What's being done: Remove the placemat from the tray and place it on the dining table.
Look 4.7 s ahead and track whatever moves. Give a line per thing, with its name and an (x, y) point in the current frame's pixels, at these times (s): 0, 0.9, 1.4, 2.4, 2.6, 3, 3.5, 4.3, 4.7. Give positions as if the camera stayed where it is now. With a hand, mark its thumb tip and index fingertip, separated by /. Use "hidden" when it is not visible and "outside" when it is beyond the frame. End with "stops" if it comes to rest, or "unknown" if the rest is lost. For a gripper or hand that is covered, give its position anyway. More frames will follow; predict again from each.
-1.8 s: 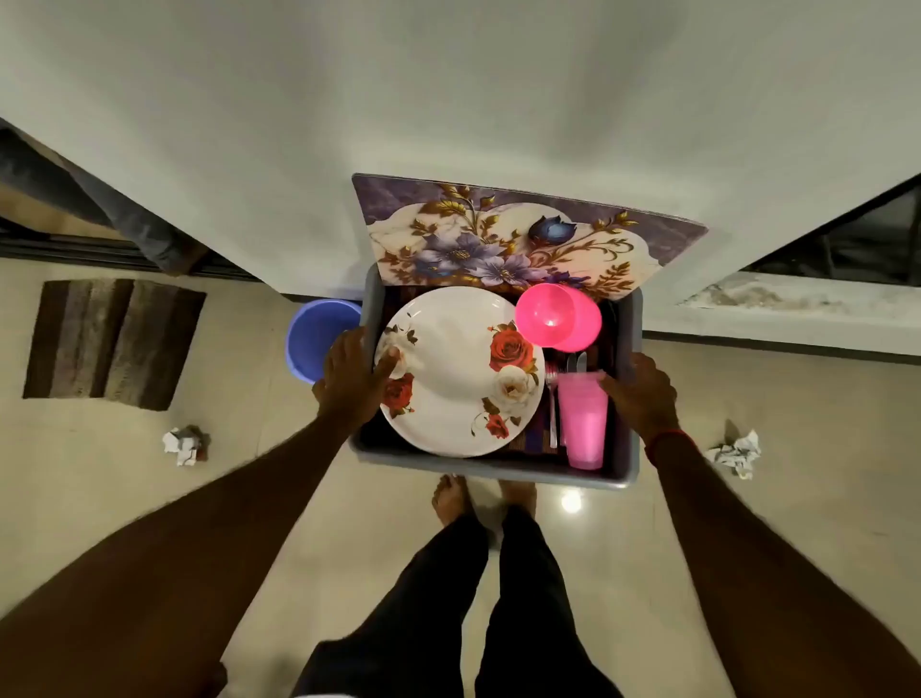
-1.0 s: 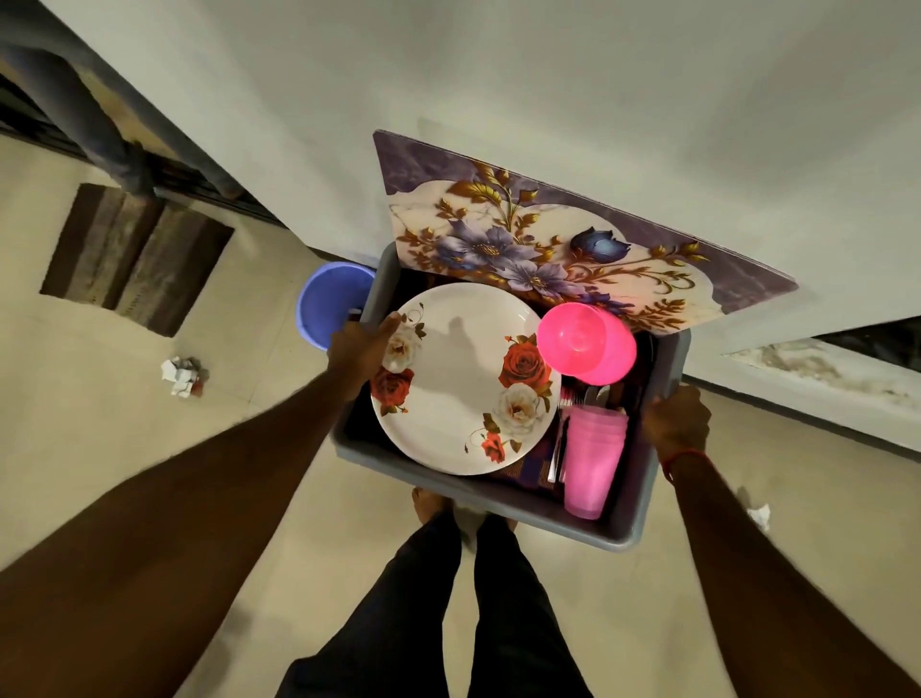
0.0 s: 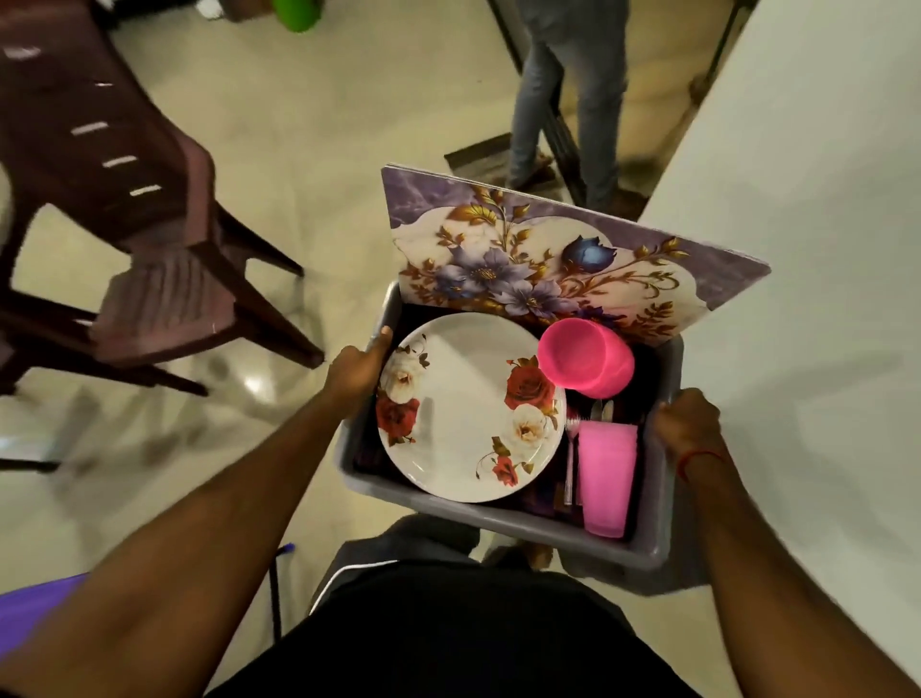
grey plastic tray with dishes: (509, 427) (277, 364) (217, 323) (126, 298) (125, 296) (130, 287) (163, 283) (172, 290) (172, 290)
stack of floral placemats: (547, 259) (122, 207) (4, 206) outside outside outside (13, 266) (10, 249) outside
left hand: (386, 323)/(369, 359) (44, 366)/(101, 408) (12, 386)/(56, 419) outside/(26, 413) outside/(27, 394) (18, 362)/(44, 374) (91, 347)/(107, 353) (27, 319)/(18, 350) outside
right hand: (662, 410)/(677, 412) (349, 245)/(369, 244) (239, 198)/(252, 195) (99, 189)/(110, 181) (97, 194)/(104, 186) (103, 198)/(109, 192) (131, 213)/(134, 209) (86, 218)/(83, 211) (57, 200)/(57, 202)

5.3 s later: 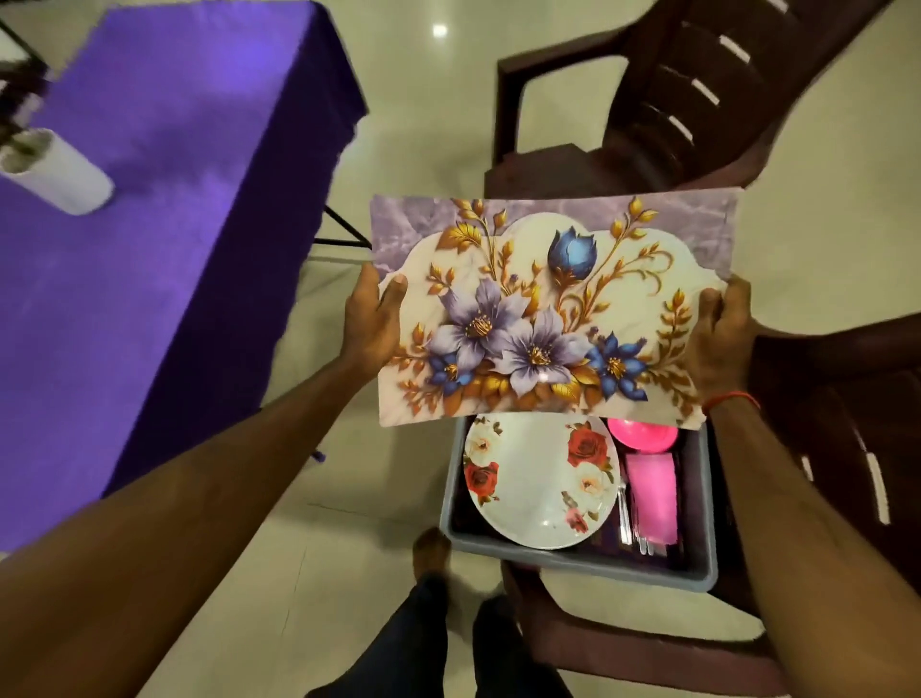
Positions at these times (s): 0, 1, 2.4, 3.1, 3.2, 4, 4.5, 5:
stack of floral placemats: (550, 308) (161, 399) (49, 384) (48, 361) (71, 354) (26, 361) (34, 364) (33, 367)
floral placemat: hidden hidden hidden (139, 443) (156, 426) stops
left hand: (404, 273)/(398, 276) outside outside outside outside (6, 507)/outside (18, 511)/outside (21, 518)/outside
right hand: (712, 296)/(712, 291) (233, 249)/(259, 242) (62, 285)/(74, 270) (76, 264)/(92, 244) (71, 260)/(89, 241) (85, 276)/(97, 257) (93, 278)/(104, 259) (89, 281)/(103, 262)

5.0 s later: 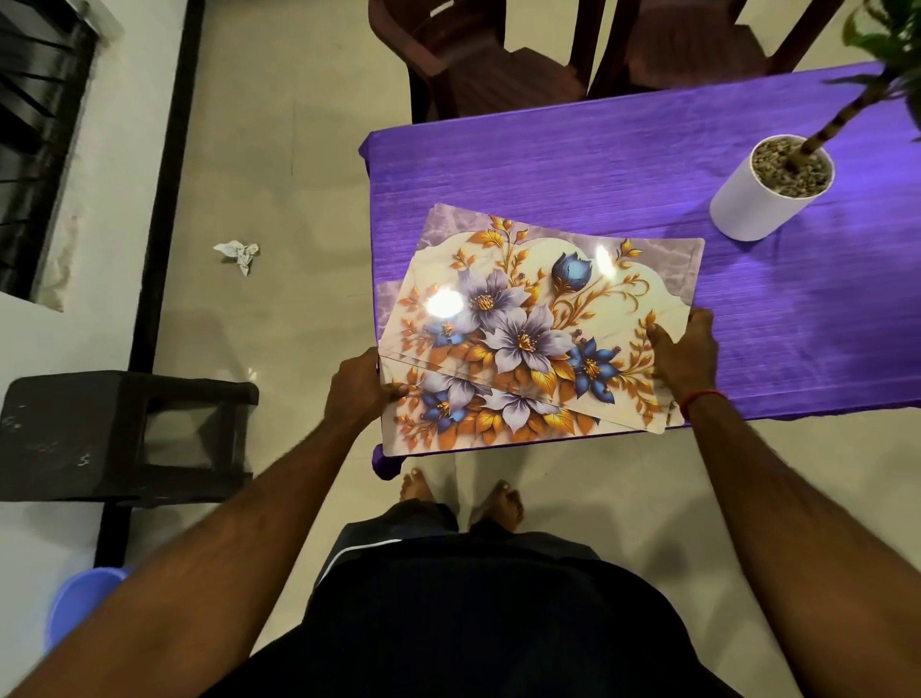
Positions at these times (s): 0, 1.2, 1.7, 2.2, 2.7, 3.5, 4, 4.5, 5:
stack of floral placemats: (544, 319) (513, 308) (430, 320) (298, 301) (283, 223) (322, 134) (351, 97) (425, 93) (454, 118)
floral placemat: (511, 412) (527, 381) stops
left hand: (412, 388)/(388, 361) (371, 334)/(361, 329) (288, 333)/(291, 339) (160, 319)/(161, 320) (157, 232)/(161, 235) (213, 113)/(223, 112) (282, 31)/(294, 29) (391, 10)/(403, 7) (470, 29)/(482, 35)
right hand: (654, 323)/(679, 317) (626, 291)/(644, 272) (555, 294)/(566, 271) (427, 275)/(440, 262) (403, 201)/(416, 191) (416, 146)/(432, 143) (418, 150)/(442, 159) (458, 167)/(476, 181) (430, 198)/(443, 220)

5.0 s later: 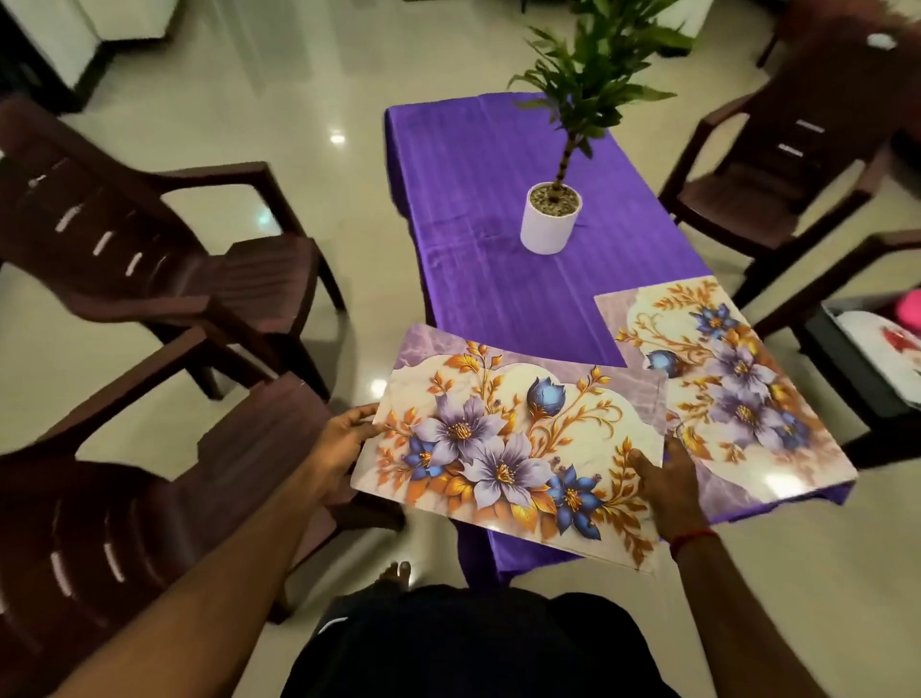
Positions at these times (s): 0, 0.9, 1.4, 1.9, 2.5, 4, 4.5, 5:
stack of floral placemats: (518, 440) (552, 449) (548, 426) (552, 385) (547, 379) (543, 373) (542, 370) (538, 363)
floral placemat: hidden hidden hidden hidden hidden (524, 431) (518, 425) (514, 413)
left hand: (382, 435)/(387, 421) (427, 370)/(435, 355) (437, 343)/(437, 335) (447, 305)/(454, 304) (447, 302)/(451, 299) (440, 275)/(433, 273) (442, 278)/(428, 272) (442, 283)/(431, 271)
right hand: (631, 453)/(646, 439) (634, 529)/(655, 533) (619, 502)/(643, 515) (607, 461)/(628, 479) (597, 452)/(617, 473) (585, 447)/(610, 470) (577, 442)/(601, 460) (578, 441)/(604, 461)

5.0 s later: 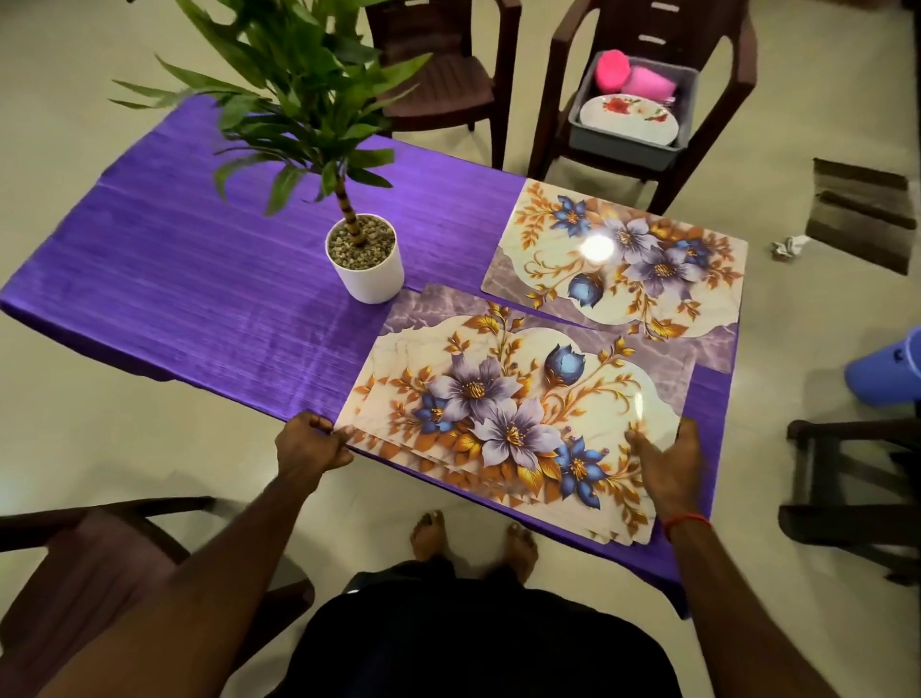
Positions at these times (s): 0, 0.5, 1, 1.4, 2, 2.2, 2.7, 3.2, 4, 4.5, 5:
stack of floral placemats: (530, 406) (522, 411) (522, 415) (518, 415) (535, 425) (515, 431) (418, 454) (281, 432) (185, 351) (158, 310) (140, 280)
floral placemat: (489, 425) hidden hidden hidden hidden hidden (414, 366) stops
left hand: (353, 430)/(329, 432) (359, 436)/(334, 431) (358, 437)/(334, 433) (360, 439)/(333, 434) (362, 412)/(355, 433) (355, 420)/(355, 448) (257, 473)/(261, 488) (115, 467)/(118, 450) (26, 374)/(24, 370) (16, 301)/(19, 296) (6, 252)/(30, 246)
right hand: (630, 431)/(659, 423) (626, 438)/(655, 430) (625, 439)/(654, 433) (626, 439)/(654, 429) (640, 432)/(653, 406) (621, 432)/(629, 405) (517, 412)/(527, 380) (385, 382)/(399, 359) (268, 300)/(280, 292) (249, 276)/(263, 272) (232, 277)/(251, 277)

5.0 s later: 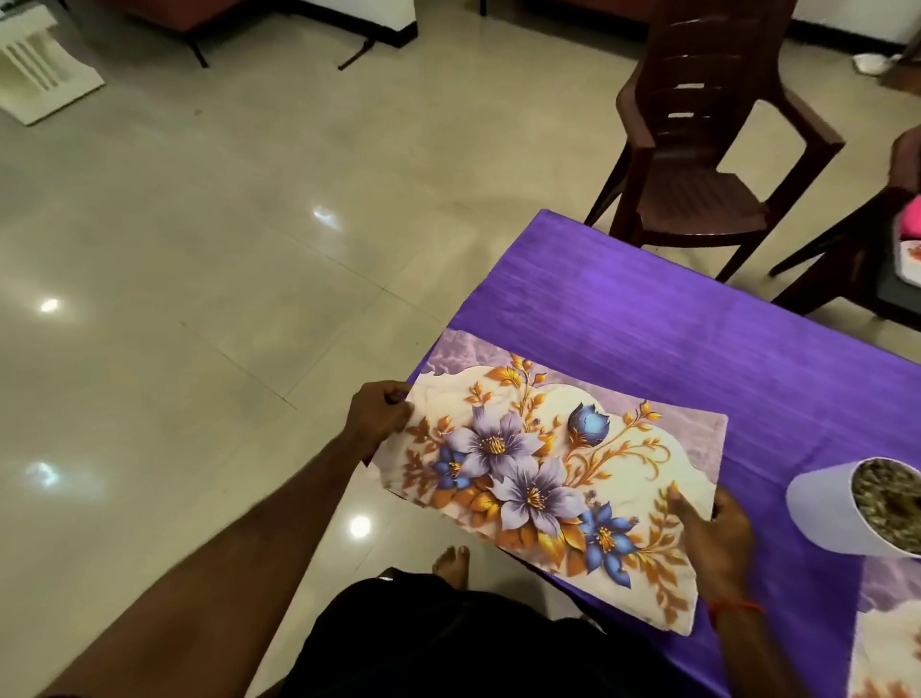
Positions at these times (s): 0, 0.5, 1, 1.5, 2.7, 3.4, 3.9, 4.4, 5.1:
stack of floral placemats: (554, 472) (559, 462) (551, 459) (549, 465) (526, 462) (566, 413) (561, 422) (567, 428) (554, 405)
floral placemat: hidden hidden hidden hidden hidden (499, 486) (493, 496) (498, 497) (501, 505)
left hand: (410, 412)/(413, 394) (413, 384)/(410, 376) (414, 392)/(407, 389) (413, 386)/(403, 390) (414, 389)/(411, 379) (412, 391)/(409, 381) (408, 391)/(409, 379) (407, 392)/(411, 379) (435, 346)/(427, 358)
right hand: (671, 491)/(685, 492) (670, 499)/(686, 509) (666, 496)/(686, 498) (662, 505)/(684, 506) (656, 517)/(679, 516) (686, 470)/(702, 472) (680, 483)/(700, 486) (681, 477)/(698, 484) (673, 453)/(688, 442)

